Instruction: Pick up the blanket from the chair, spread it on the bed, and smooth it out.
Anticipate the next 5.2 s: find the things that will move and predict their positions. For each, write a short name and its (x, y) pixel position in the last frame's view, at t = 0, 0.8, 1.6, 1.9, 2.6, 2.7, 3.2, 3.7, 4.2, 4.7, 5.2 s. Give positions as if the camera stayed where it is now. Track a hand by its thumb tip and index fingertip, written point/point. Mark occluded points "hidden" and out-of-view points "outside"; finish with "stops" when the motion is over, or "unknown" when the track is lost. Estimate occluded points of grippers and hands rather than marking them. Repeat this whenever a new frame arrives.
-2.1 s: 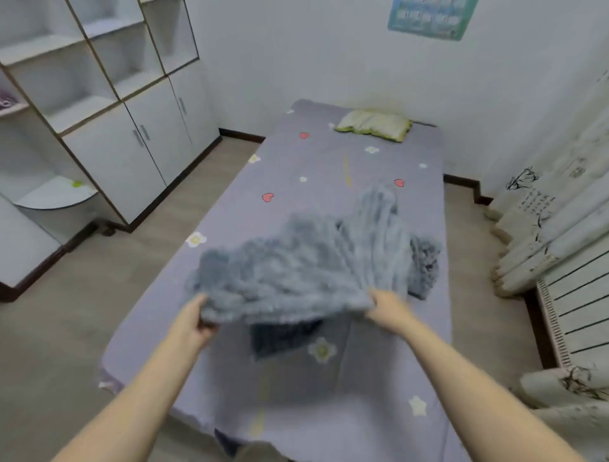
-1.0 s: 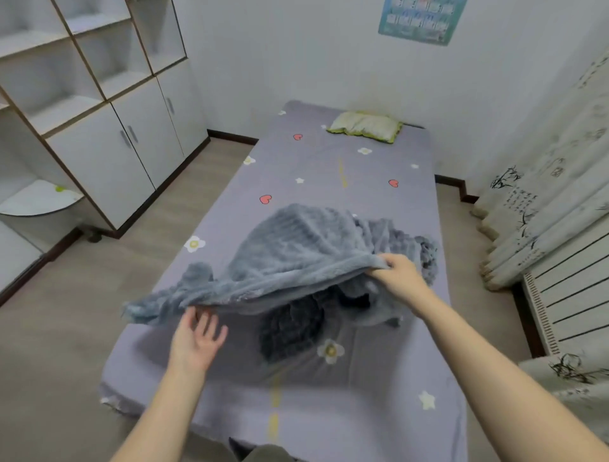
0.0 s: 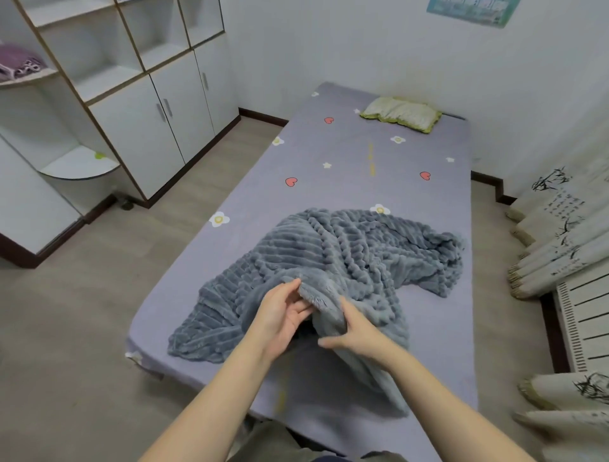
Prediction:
gray ribbed plush blanket: (319, 271) (325, 289) (325, 285) (333, 277) (349, 284) (347, 291) (336, 304) (335, 296) (312, 297) (185, 299) (124, 262)
left hand: (302, 282)/(314, 278) (297, 343)/(292, 352) (285, 322)/(284, 324) (248, 252)/(250, 249) (226, 287)/(226, 299) (243, 305)/(247, 310) (286, 369)/(284, 343) (224, 345)/(224, 343) (138, 279)/(139, 273) outside (1, 261)/outside
right hand: (320, 340)/(317, 301) (390, 344)/(398, 338) (373, 273)/(357, 262) (435, 233)/(419, 235) (454, 246)/(446, 249) (440, 313)/(438, 314) (304, 355)/(290, 351) (346, 288)/(340, 283) (314, 342)/(304, 337) (101, 355)/(129, 298) (89, 232)/(79, 223)

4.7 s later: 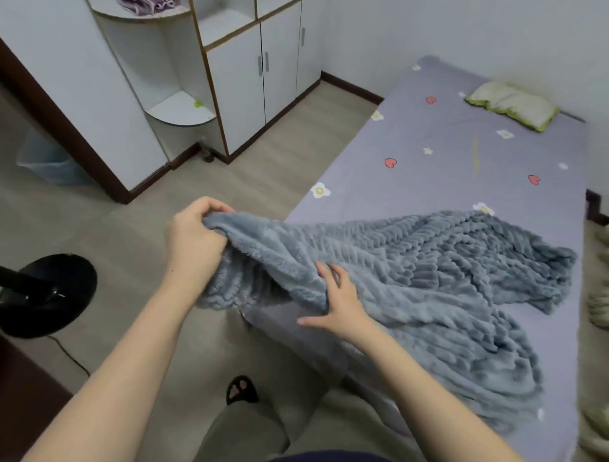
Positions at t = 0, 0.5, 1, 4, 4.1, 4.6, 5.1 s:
gray ribbed plush blanket: (419, 286) (359, 237) (344, 186) (427, 124) (443, 95) (421, 137) (421, 117)
left hand: (219, 226)/(233, 216) (202, 208)/(200, 212) (214, 133)/(207, 131) (433, 77)/(439, 86) (466, 56)/(475, 66) (427, 89)/(431, 83) (392, 110)/(399, 109)
right hand: (300, 316)/(315, 266) (310, 198)/(300, 188) (317, 165)/(331, 164) (366, 192)/(375, 185) (422, 170)/(431, 159) (298, 193)/(305, 210) (384, 120)/(390, 119)

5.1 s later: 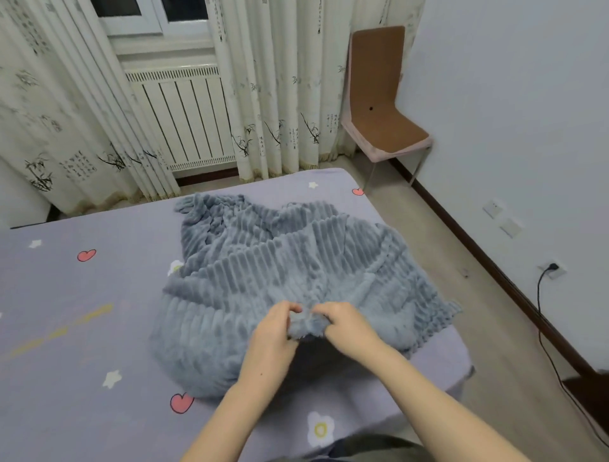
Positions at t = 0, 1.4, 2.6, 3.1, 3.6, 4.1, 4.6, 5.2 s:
gray ribbed plush blanket: (295, 281) (304, 275) (302, 282) (304, 285) (298, 279) (296, 279) (281, 292) (228, 339)
left hand: (298, 332)/(300, 317) (282, 322)/(271, 298) (310, 292)/(307, 272) (252, 339)/(262, 338) (285, 296)/(285, 288) (263, 352)/(267, 359) (97, 356)/(101, 337) outside
right hand: (321, 326)/(309, 323) (300, 313)/(305, 321) (320, 295)/(321, 306) (344, 255)/(329, 253) (295, 343)/(280, 288) (276, 267)/(264, 273) (289, 389)/(290, 367) (140, 366)/(146, 375)

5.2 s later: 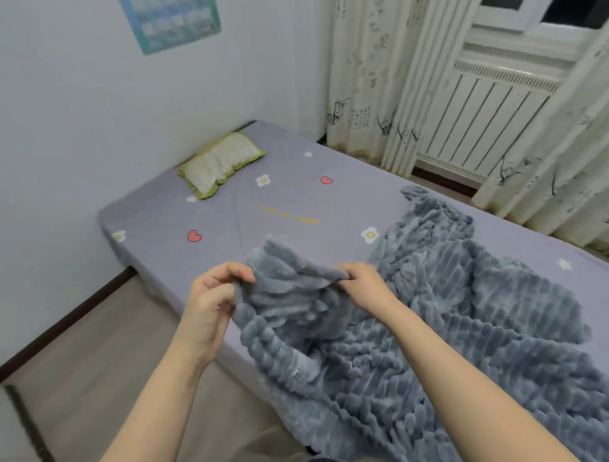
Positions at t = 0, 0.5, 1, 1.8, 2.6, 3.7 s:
gray ribbed plush blanket: (428, 329) (451, 344) (428, 361) (448, 350) (301, 336) (243, 193)
left hand: (241, 300)/(254, 281) (293, 293)/(303, 291) (200, 257)/(182, 256) (293, 374)/(278, 375) (168, 329)/(153, 327) (105, 131)/(113, 150)
right hand: (341, 281)/(341, 289) (313, 319)/(344, 315) (417, 305)/(413, 308) (374, 377)/(368, 354) (357, 293)/(354, 278) (262, 75)/(269, 93)

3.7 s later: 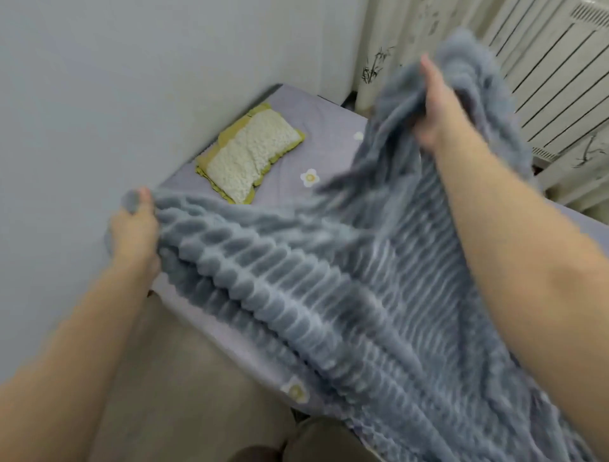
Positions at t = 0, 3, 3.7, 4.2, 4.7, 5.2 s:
gray ribbed plush blanket: (390, 286) (330, 259) (313, 260) (301, 260) (264, 220) (294, 249)
left hand: (143, 186)/(152, 206) (124, 247)/(122, 254) unknown
right hand: (412, 72)/(401, 93) (339, 391)/(328, 392) unknown

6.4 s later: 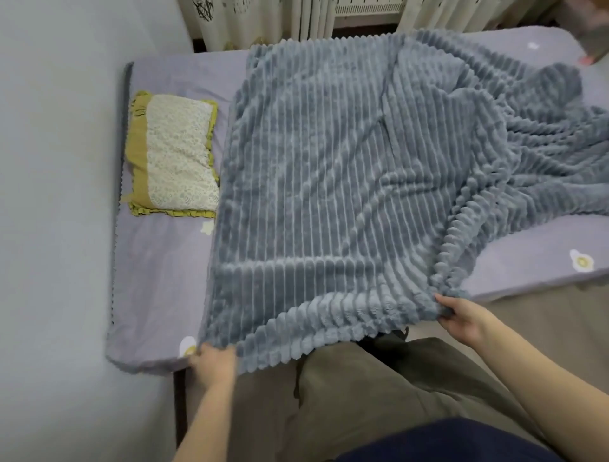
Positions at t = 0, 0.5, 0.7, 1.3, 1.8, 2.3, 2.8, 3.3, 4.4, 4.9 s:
gray ribbed plush blanket: (381, 181) (407, 168) (432, 171) (528, 157) (580, 147) (590, 101) outside outside outside outside
left hand: (231, 349)/(212, 352) (396, 302)/(403, 305) (377, 309)/(384, 309) (530, 297)/(496, 252) outside (572, 150)/(569, 157) outside/(595, 166) outside outside outside
right hand: (432, 298)/(428, 291) (423, 270)/(418, 267) (470, 242)/(454, 238) (578, 238)/(575, 236) outside outside outside outside outside outside

